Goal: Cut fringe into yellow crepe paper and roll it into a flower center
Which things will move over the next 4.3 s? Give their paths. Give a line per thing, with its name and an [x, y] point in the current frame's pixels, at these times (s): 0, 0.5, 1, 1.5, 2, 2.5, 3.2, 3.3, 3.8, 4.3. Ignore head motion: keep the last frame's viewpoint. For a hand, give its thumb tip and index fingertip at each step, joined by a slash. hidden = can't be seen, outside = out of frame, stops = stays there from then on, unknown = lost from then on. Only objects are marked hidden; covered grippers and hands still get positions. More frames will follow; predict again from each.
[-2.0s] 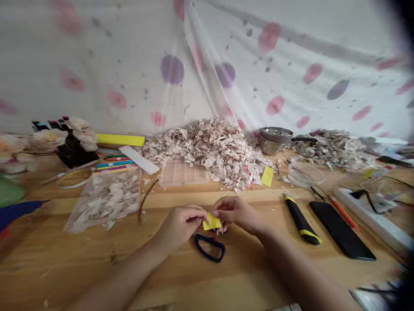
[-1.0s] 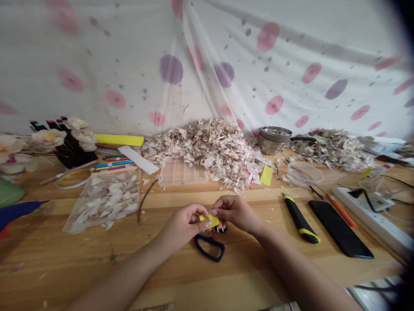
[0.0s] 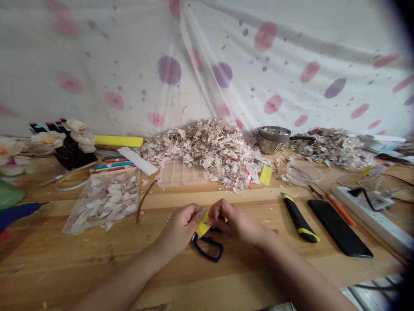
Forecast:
small folded yellow crepe paper: [203, 227] [200, 230] [201, 207] [203, 218] [179, 188] [175, 185] [178, 186] [182, 190] [187, 195] [188, 196]
scissors with dark blue handles: [207, 238] [207, 238] [207, 238] [207, 238] [197, 232] [216, 203] [225, 205] [227, 209] stops
left hand: [207, 211]/[207, 219] [205, 210]/[198, 221] [199, 199]/[200, 209] [204, 207]/[200, 218] [175, 180]/[177, 185] [171, 179]/[166, 174] [181, 191]/[179, 177] [184, 194]/[182, 181] [191, 200]/[191, 186] [191, 201]/[191, 189]
right hand: [210, 220]/[215, 220] [207, 221]/[212, 219] [211, 209]/[214, 211] [207, 207]/[215, 207] [202, 234]/[206, 226] [214, 211]/[219, 212] [237, 221]/[223, 213] [239, 225]/[223, 214] [238, 221]/[227, 217] [236, 226]/[226, 216]

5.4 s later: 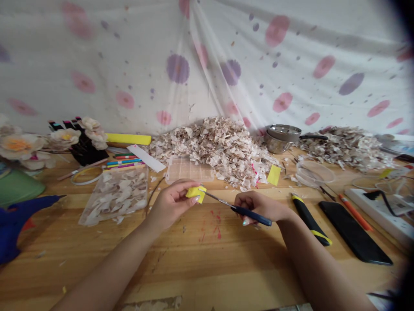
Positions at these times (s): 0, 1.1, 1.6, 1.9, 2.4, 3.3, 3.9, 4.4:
left hand: [200, 199]/[200, 186] [198, 198]/[201, 185] [199, 199]/[201, 186] [199, 200]/[202, 186] [198, 198]/[199, 184] [190, 194]/[195, 179] [195, 199]/[204, 185] [196, 201]/[206, 187]

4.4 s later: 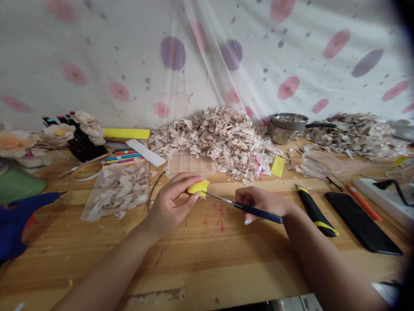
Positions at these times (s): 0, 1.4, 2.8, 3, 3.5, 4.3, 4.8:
small folded yellow crepe paper: [199, 187] [201, 188] [201, 187] [199, 187] [215, 206] [214, 203] [217, 206]
scissors with dark blue handles: [241, 206] [242, 208] [241, 208] [244, 205] [230, 191] [235, 185] [231, 188]
left hand: [197, 195]/[207, 180] [199, 197]/[206, 181] [198, 195]/[207, 178] [198, 193]/[205, 177] [218, 213]/[222, 196] [214, 203]/[212, 204] [216, 206]/[214, 208]
right hand: [241, 225]/[245, 209] [243, 225]/[246, 211] [242, 223]/[247, 211] [247, 224]/[252, 208] [221, 207]/[230, 194] [224, 198]/[234, 188] [222, 205]/[230, 192]

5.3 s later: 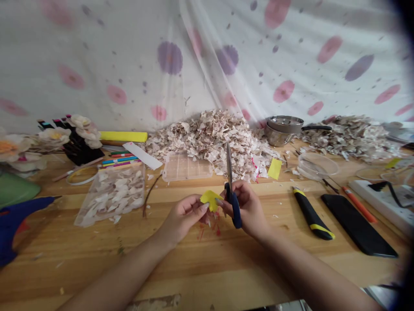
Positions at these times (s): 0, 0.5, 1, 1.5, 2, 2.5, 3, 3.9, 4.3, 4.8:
small folded yellow crepe paper: [211, 200] [209, 195] [190, 183] [172, 174] [191, 183] [191, 181] [206, 201] [213, 217] [206, 209] [214, 212]
scissors with dark blue handles: [232, 192] [235, 192] [244, 189] [219, 220] [219, 214] [219, 214] [238, 191] [227, 211] [232, 203] [237, 199]
left hand: [210, 206]/[212, 208] [210, 204]/[212, 212] [189, 192]/[195, 199] [172, 182]/[177, 190] [192, 194]/[196, 200] [190, 188]/[193, 196] [206, 206]/[202, 217] [211, 215]/[209, 234] [204, 206]/[206, 221] [208, 212]/[213, 224]
right hand: [218, 205]/[231, 195] [221, 202]/[234, 195] [243, 198]/[239, 194] [216, 235]/[215, 225] [219, 226]/[214, 222] [222, 226]/[213, 221] [221, 198]/[231, 190] [213, 226]/[221, 210] [217, 210]/[226, 200] [218, 214]/[229, 199]

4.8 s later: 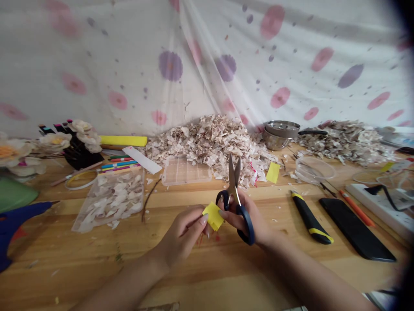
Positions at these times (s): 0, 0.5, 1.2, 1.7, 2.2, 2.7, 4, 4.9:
small folded yellow crepe paper: [213, 216] [213, 216] [202, 201] [205, 204] [205, 205] [205, 205] [206, 206] [202, 202]
scissors with dark blue handles: [236, 203] [236, 199] [239, 216] [241, 215] [242, 216] [243, 216] [243, 216] [240, 214]
left hand: [207, 216]/[212, 228] [208, 218]/[216, 211] [198, 205]/[204, 194] [202, 209]/[205, 197] [203, 208]/[206, 197] [202, 210]/[205, 197] [203, 211]/[207, 198] [199, 208]/[203, 196]
right hand: [217, 219]/[228, 203] [224, 211]/[231, 199] [238, 231]/[239, 221] [241, 232]/[241, 220] [247, 236]/[243, 221] [247, 236]/[244, 222] [248, 238]/[247, 219] [242, 237]/[240, 215]

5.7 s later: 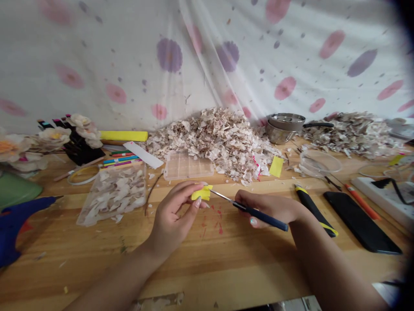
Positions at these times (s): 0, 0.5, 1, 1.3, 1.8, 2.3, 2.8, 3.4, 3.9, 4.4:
right hand: [247, 228]/[242, 213] [245, 237]/[242, 214] [245, 234]/[243, 216] [249, 234]/[246, 216] [248, 234]/[247, 218] [248, 232]/[247, 217] [249, 232]/[247, 217] [245, 236]/[240, 212] [254, 225]/[244, 214] [253, 233]/[244, 217]

